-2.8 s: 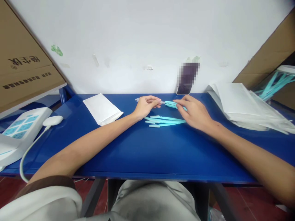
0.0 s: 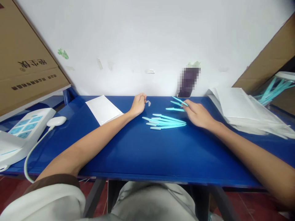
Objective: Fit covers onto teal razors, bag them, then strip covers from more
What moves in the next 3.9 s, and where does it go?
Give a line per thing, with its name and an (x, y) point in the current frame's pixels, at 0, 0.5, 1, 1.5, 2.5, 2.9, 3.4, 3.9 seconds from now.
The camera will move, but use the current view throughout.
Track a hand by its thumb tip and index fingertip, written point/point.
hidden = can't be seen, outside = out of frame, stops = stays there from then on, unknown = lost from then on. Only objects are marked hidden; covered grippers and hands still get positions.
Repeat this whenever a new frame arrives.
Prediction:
left hand: (144, 98)/(145, 100) (143, 96)/(143, 98) (143, 96)/(144, 97) (149, 103)/(149, 103) (158, 105)/(157, 102) (158, 105)/(158, 104) stops

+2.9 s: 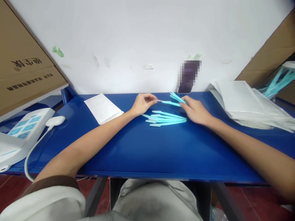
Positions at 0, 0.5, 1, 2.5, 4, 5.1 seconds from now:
small bunch of teal razors: (177, 100) (177, 100) (177, 101) (162, 97) (163, 100) (162, 97)
clear razor cover: (159, 101) (160, 102) (161, 102) (153, 102) (153, 108) (153, 103)
left hand: (158, 102)/(157, 101) (158, 103)/(158, 102) (158, 102)/(157, 102) (143, 100)/(146, 99) (143, 94)/(145, 95) (149, 96)/(151, 97)
right hand: (180, 103)/(180, 105) (181, 103)/(180, 106) (180, 104)/(179, 106) (164, 96)/(164, 99) (165, 97)/(167, 101) (163, 96)/(167, 100)

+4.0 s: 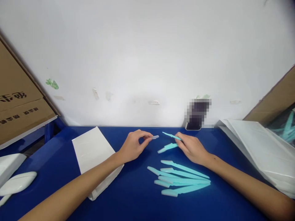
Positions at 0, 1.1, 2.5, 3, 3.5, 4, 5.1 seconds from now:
small bunch of teal razors: (173, 141) (172, 138) (179, 140) (171, 137) (169, 142) stops
clear razor cover: hidden hidden (148, 139) (150, 137) (153, 139) (155, 141) (160, 139)
left hand: (151, 138)/(154, 138) (160, 141)/(160, 139) (146, 138)/(151, 133) (148, 139)/(151, 138) (156, 135)/(155, 136) (155, 133)/(152, 140) (158, 135)/(161, 141)
right hand: (177, 139)/(179, 143) (174, 138)/(179, 142) (180, 143)/(178, 143) (178, 143)/(174, 138) (177, 146)/(172, 140) (179, 143)/(174, 139) (178, 143)/(173, 138)

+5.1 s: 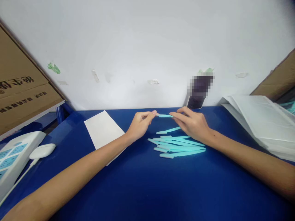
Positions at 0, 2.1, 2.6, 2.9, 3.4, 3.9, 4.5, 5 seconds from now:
white padded envelope: (105, 132) (105, 132) (105, 132) (105, 132) (114, 133) (113, 126) stops
large bunch of teal razors: (177, 147) (175, 143) (169, 141) (167, 142) (180, 109) (189, 108) (183, 114) (177, 126)
right hand: (175, 118)/(170, 114) (185, 163)/(165, 124) (183, 146)/(178, 141) (180, 141)/(176, 142) (171, 118)/(178, 120) (171, 110)/(178, 118) (170, 114)/(176, 122) (167, 114)/(169, 109)

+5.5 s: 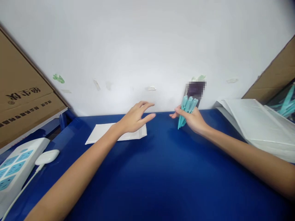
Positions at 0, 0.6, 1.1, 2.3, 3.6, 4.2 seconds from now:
white padded envelope: (115, 133) (119, 132) (121, 131) (159, 123) (223, 146) (197, 157)
left hand: (155, 115)/(156, 105) (131, 139)/(130, 122) (133, 136)/(132, 124) (177, 122)/(170, 113) (144, 126)/(146, 125) (133, 116)/(136, 116)
right hand: (174, 107)/(176, 111) (174, 110)/(174, 111) (170, 118)/(177, 122) unknown

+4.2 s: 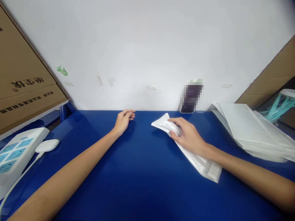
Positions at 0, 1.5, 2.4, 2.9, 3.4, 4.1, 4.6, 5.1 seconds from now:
white padded envelope: (189, 147) (212, 141) (211, 140) (207, 146) (167, 146) (165, 128) (169, 106) (169, 110)
left hand: (133, 112)/(135, 113) (136, 117)/(139, 119) (144, 125)/(146, 126) (145, 127)/(147, 128) (141, 119)/(140, 128) (147, 125)/(141, 132) (149, 128)/(150, 124) (152, 134)/(151, 128)
right hand: (171, 132)/(167, 122) (191, 123)/(187, 118) (189, 119)/(186, 116) (194, 122)/(197, 114) (184, 131)/(185, 123) (170, 102)/(175, 101) (176, 85)/(177, 76) (170, 99)/(164, 98)

